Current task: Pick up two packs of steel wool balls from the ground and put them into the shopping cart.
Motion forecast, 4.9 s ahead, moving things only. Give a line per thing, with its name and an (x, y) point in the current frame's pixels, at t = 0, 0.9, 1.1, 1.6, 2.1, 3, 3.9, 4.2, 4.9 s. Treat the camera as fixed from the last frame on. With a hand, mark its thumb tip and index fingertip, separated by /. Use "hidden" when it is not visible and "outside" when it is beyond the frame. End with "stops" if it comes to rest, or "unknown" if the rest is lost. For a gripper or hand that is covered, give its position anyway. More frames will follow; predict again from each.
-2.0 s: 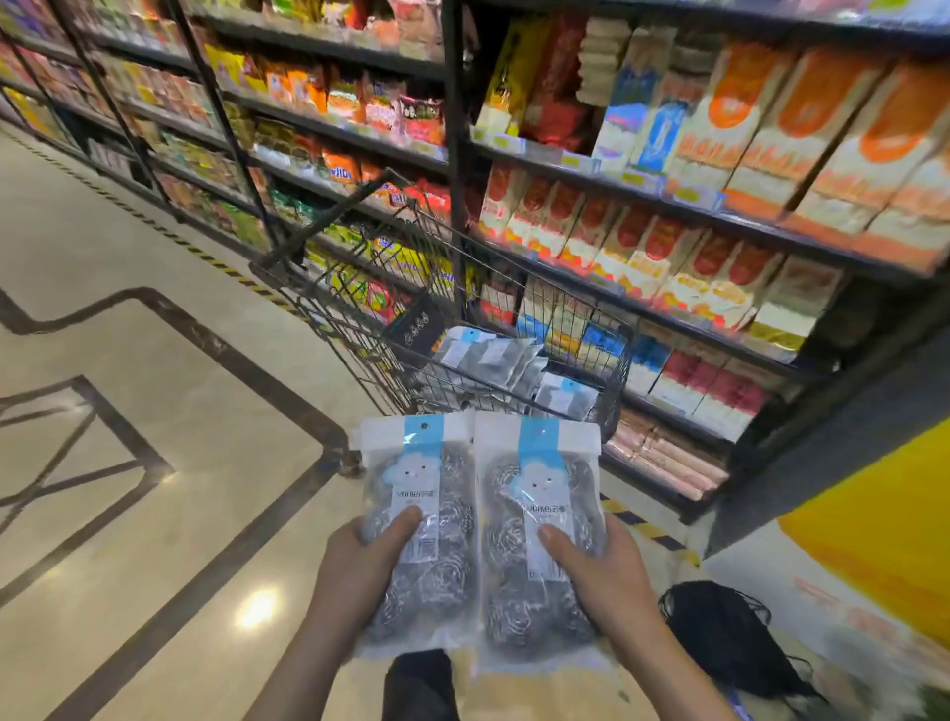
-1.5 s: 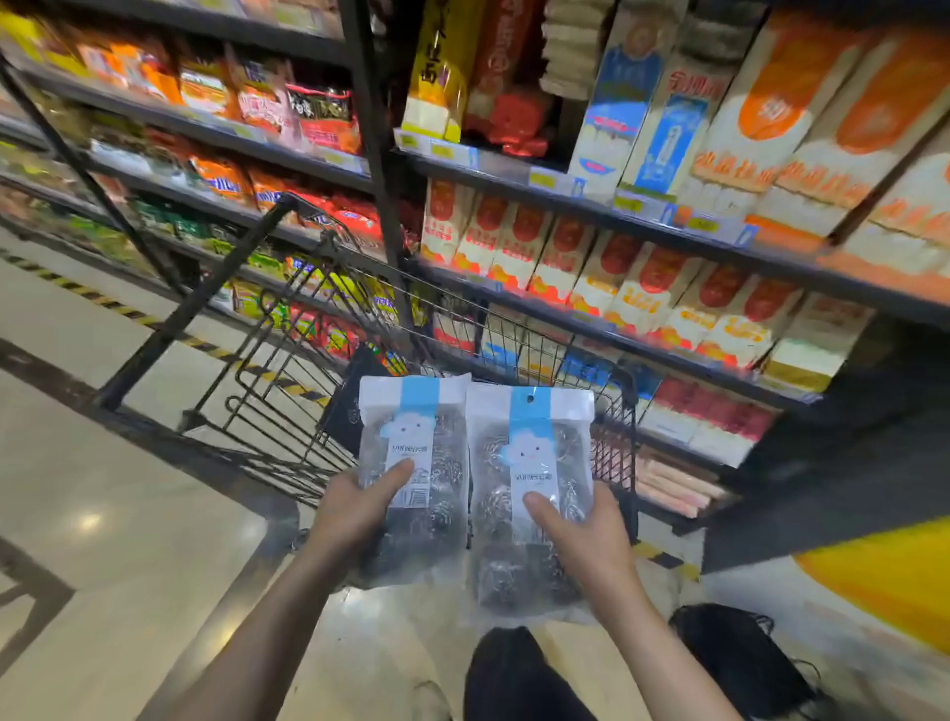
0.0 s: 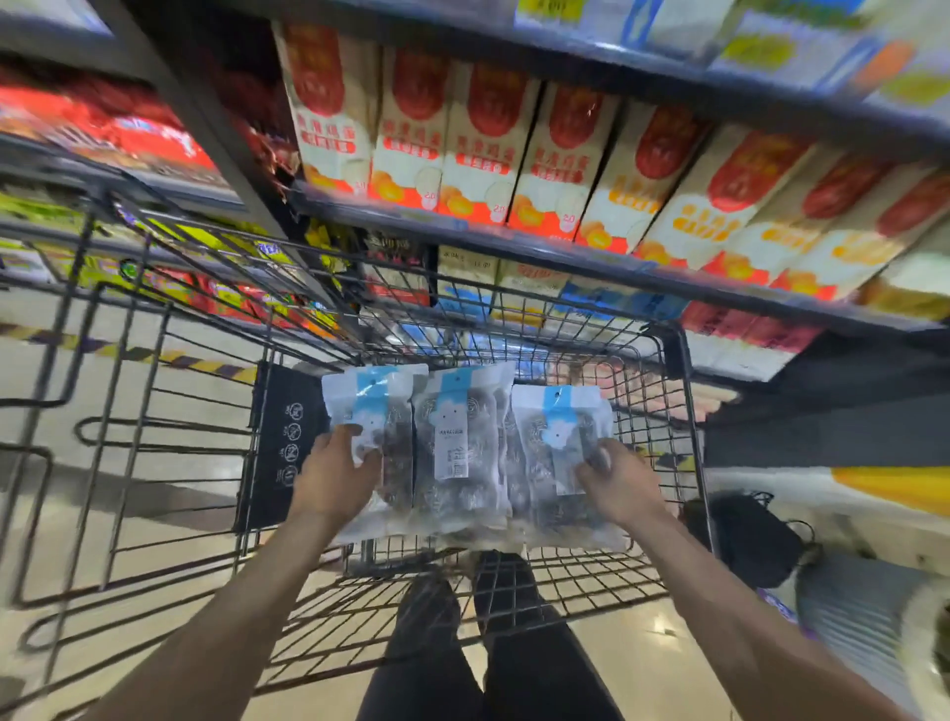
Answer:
steel wool pack with blue label: (564, 461) (670, 638) (670, 638) hidden hidden hidden hidden hidden hidden
left hand: (376, 448)/(358, 426) (692, 524)/(652, 416) outside/(841, 588) outside outside outside outside outside outside
right hand: (576, 461)/(594, 445) (832, 592)/(858, 532) outside outside unknown

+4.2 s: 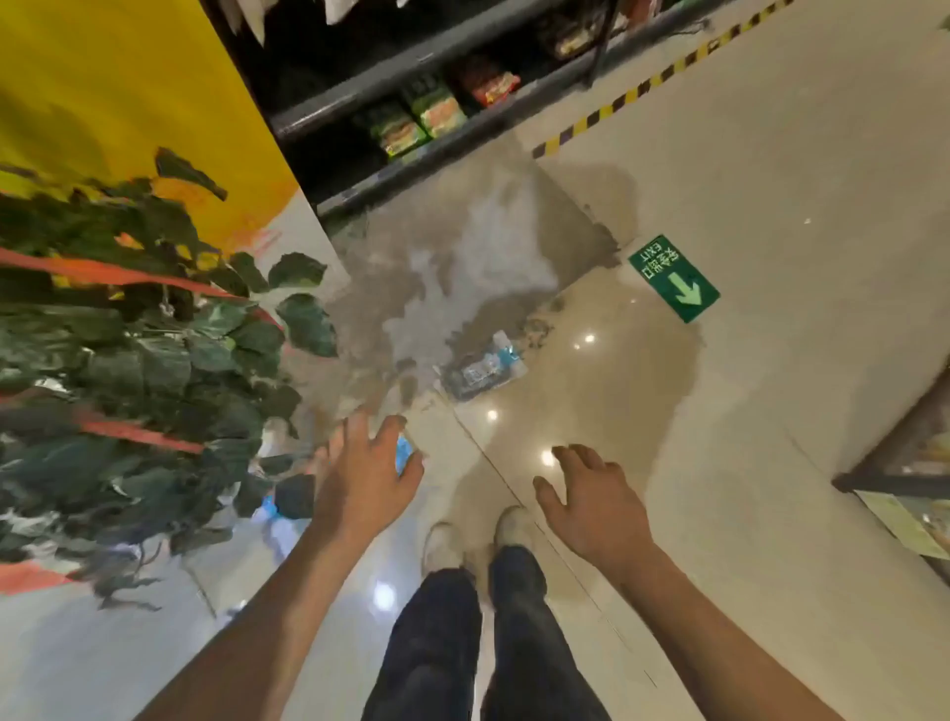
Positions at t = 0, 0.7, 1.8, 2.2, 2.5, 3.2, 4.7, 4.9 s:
steel wool pack with blue label: (402, 455) (378, 463) (416, 468) (405, 416) (407, 364) outside hidden hidden
steel wool pack with blue label: (482, 369) (479, 370) (484, 447) (512, 383) (576, 312) outside hidden hidden
left hand: (416, 465)/(399, 439) (396, 478)/(387, 462) (424, 467)/(408, 472) (412, 420)/(401, 407) (413, 358)/(404, 342) outside unknown
right hand: (534, 476)/(550, 448) (460, 398)/(462, 377) (486, 458)/(496, 445) (514, 370)/(512, 371) (610, 311)/(601, 274) outside unknown

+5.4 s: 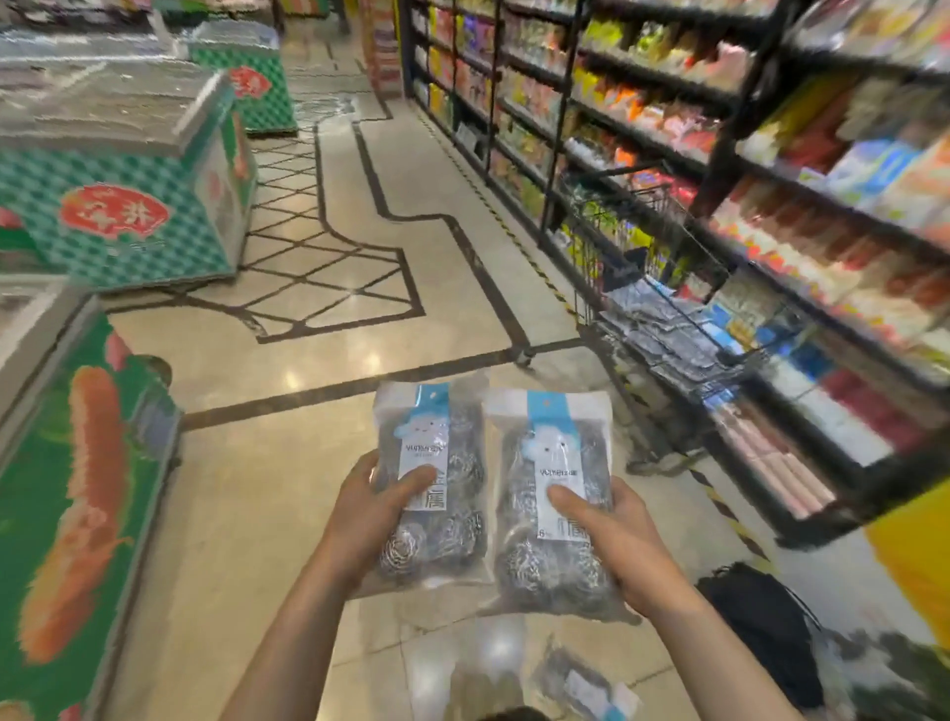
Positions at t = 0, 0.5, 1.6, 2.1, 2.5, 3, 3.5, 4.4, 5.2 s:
steel wool pack with blue label: (429, 483) (599, 334) (669, 291) (641, 301) (639, 302) (643, 295) stops
steel wool pack with blue label: (552, 501) (691, 346) (715, 311) (720, 348) (710, 345) stops
left hand: (438, 469)/(419, 452) (634, 293)/(596, 291) (691, 263)/(672, 258) (654, 282)/(640, 276) (653, 291)/(647, 285) (692, 245)/(688, 250) (771, 248)/(780, 264) (648, 397)/(685, 424) (786, 658)/(838, 693)
right hand: (559, 488)/(568, 471) (699, 328)/(706, 326) (723, 289)/(731, 304) (716, 330)/(725, 342) (701, 326)/(728, 334) (745, 267)/(757, 285) (762, 274)/(782, 300) (543, 412)/(526, 451) outside

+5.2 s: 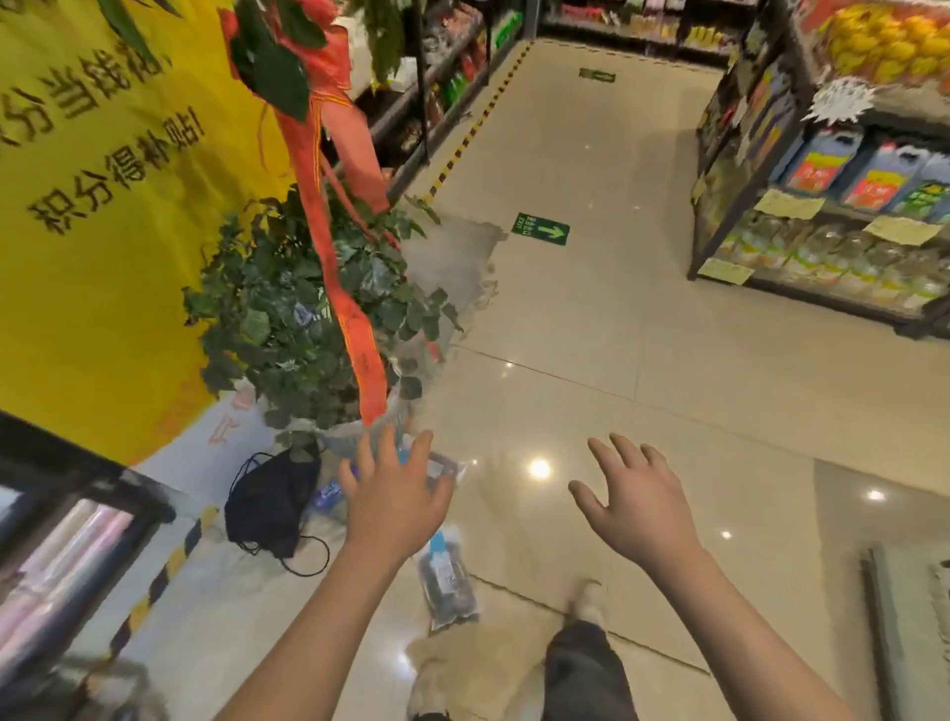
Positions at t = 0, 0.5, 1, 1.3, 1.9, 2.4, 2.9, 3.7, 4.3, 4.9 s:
steel wool pack with blue label: (444, 580) (444, 580) (444, 580) (430, 564) (434, 572) (429, 572) (333, 672) outside outside outside
steel wool pack with blue label: (438, 467) (438, 467) (438, 467) (417, 463) (459, 482) (451, 497) (349, 543) outside outside outside
left hand: (441, 471)/(423, 434) (449, 465)/(412, 451) (435, 524)/(413, 522) (464, 559)/(448, 554) (449, 568)/(447, 583) (437, 574)/(430, 587) (320, 692)/(310, 719) outside outside outside
right hand: (572, 478)/(590, 437) (569, 416)/(557, 388) (484, 481)/(475, 464) (442, 487)/(433, 474) (462, 500)/(479, 489) (458, 511)/(454, 498) (349, 560)/(341, 552) outside outside outside

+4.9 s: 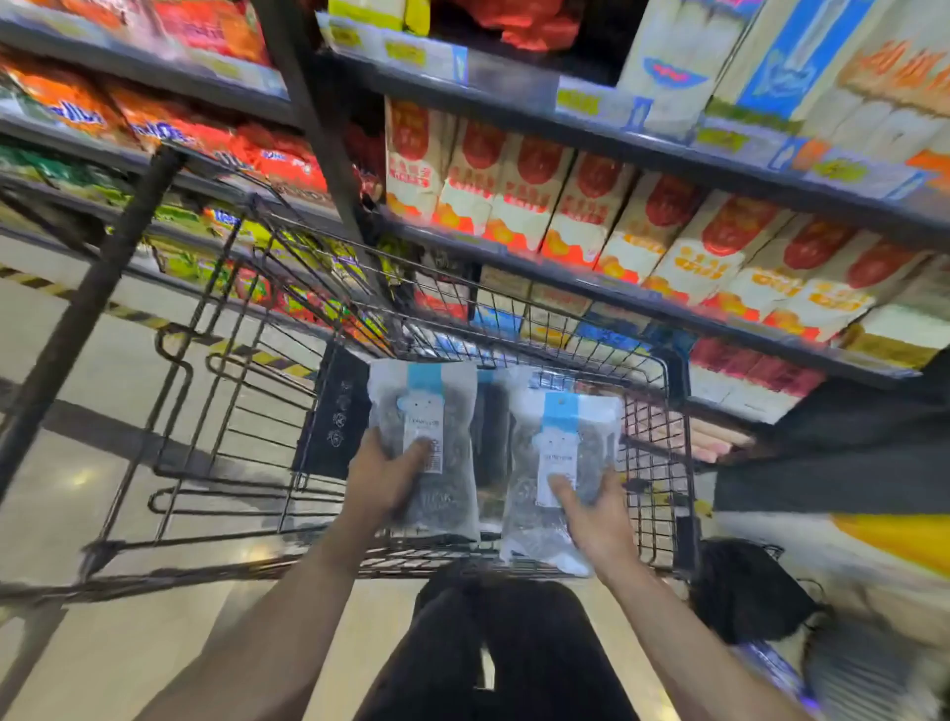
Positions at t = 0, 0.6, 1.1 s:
steel wool pack with blue label: (425, 446) (400, 440) (398, 442)
left hand: (426, 443)/(395, 443) (417, 457)/(380, 424) (412, 457)/(383, 431)

